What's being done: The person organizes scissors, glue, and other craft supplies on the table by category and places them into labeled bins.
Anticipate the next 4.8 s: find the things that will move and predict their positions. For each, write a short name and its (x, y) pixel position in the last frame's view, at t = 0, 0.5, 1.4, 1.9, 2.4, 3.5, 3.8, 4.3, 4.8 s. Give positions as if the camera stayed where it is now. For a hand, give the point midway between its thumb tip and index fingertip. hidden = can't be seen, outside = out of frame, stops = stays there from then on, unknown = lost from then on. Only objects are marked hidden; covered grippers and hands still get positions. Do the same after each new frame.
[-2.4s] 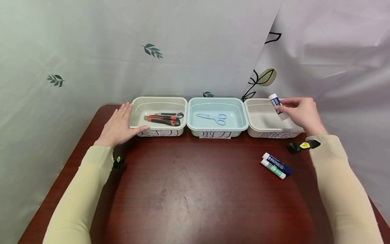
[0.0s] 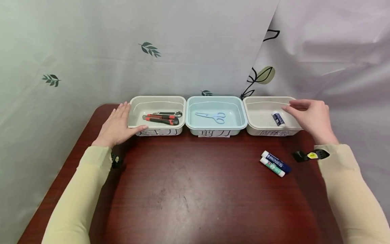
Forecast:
right hand: (286, 104) (290, 108) (290, 123) (286, 137) (280, 148) (275, 158) stops

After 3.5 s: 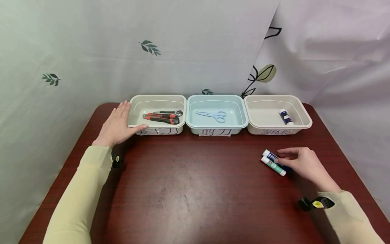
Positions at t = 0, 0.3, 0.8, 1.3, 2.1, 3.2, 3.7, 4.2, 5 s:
blue glue stick with white cap: (277, 160) (277, 160) (277, 160) (277, 160) (277, 159) (280, 154) (282, 148) (285, 142) (294, 130)
right hand: (276, 158) (276, 158) (275, 159) (274, 159) (275, 158) (278, 152) (281, 147) (283, 140) (293, 127)

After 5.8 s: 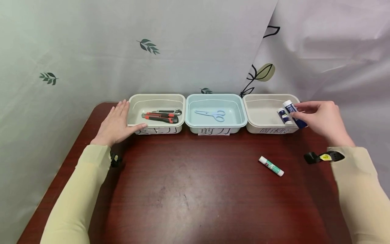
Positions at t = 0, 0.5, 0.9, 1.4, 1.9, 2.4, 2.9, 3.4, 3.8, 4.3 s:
blue glue stick with white cap: (295, 114) (295, 108) (287, 111) (280, 116) (270, 119) stops
right hand: (293, 110) (292, 103) (285, 106) (280, 112) (281, 109) (284, 105) (288, 105) (289, 108) (290, 112) (289, 119)

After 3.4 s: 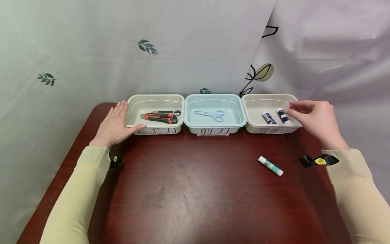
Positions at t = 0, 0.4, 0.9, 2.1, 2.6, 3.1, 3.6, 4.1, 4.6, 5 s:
right hand: (288, 107) (289, 111) (288, 119) (278, 139) (272, 148) (268, 154) (267, 160) (266, 161) (266, 162) (268, 160)

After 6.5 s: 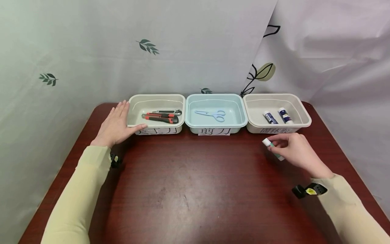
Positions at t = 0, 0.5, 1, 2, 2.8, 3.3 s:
green and white glue stick: (273, 149) (273, 139) (274, 128) (274, 106) (267, 111) hidden
right hand: (268, 146) (268, 135) (270, 122) (270, 98) (263, 105) unknown

